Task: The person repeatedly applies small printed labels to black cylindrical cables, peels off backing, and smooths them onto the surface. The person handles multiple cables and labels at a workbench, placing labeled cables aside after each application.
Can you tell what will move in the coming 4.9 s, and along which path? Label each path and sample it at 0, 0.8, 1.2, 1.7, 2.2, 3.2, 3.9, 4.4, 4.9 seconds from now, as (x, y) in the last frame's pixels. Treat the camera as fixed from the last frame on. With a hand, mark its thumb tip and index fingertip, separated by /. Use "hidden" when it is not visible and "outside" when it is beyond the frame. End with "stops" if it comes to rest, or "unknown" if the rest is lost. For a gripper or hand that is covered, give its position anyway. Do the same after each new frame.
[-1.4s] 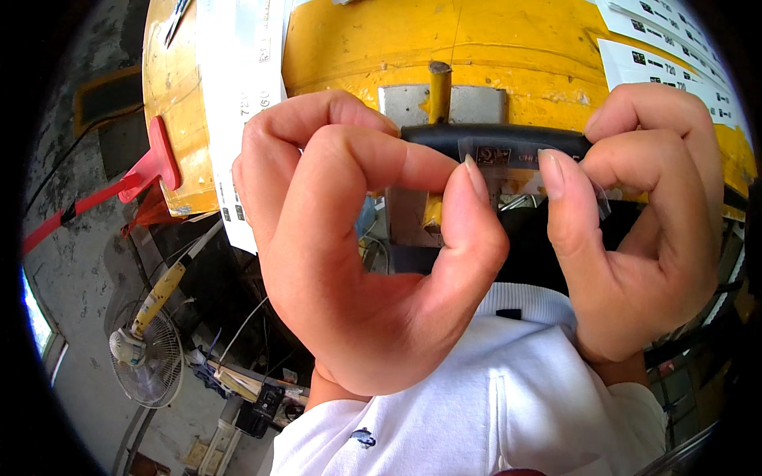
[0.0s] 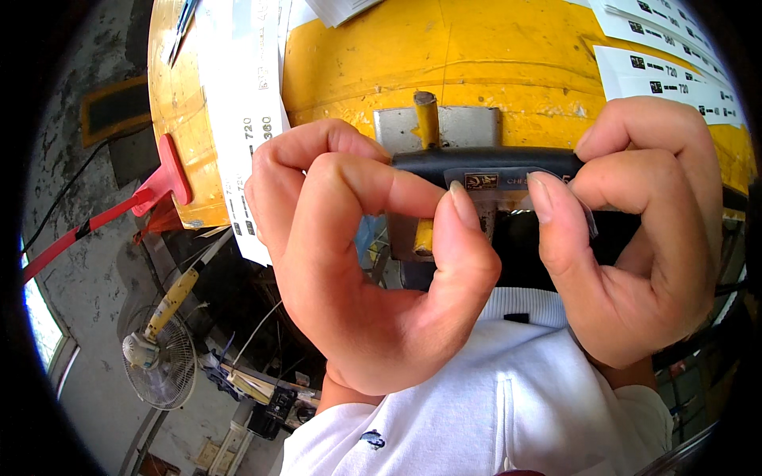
black cylindrical cable: (548, 161) (546, 157) (541, 155) (531, 157) (556, 156) (598, 168) (608, 173) (648, 184) hidden
clear film label with gold print: (517, 182) (513, 176) (511, 176) (524, 183) (520, 163) (494, 196) hidden hidden hidden
left hand: (460, 200)/(411, 219) (442, 179)/(372, 155) (364, 225)/(325, 153) (393, 171)/(385, 167) (403, 162)/(388, 164) (401, 166)/(387, 169) (399, 163)/(386, 168) (499, 157)/(405, 147) (499, 62)/(422, 60)
right hand: (550, 183)/(580, 197) (553, 180)/(579, 191) (545, 179)/(577, 190) (499, 165)/(571, 198) (523, 172)/(553, 190) (511, 240)/(496, 236) (484, 343)/(537, 334) (524, 282)/(544, 288) (551, 265)/(547, 249)

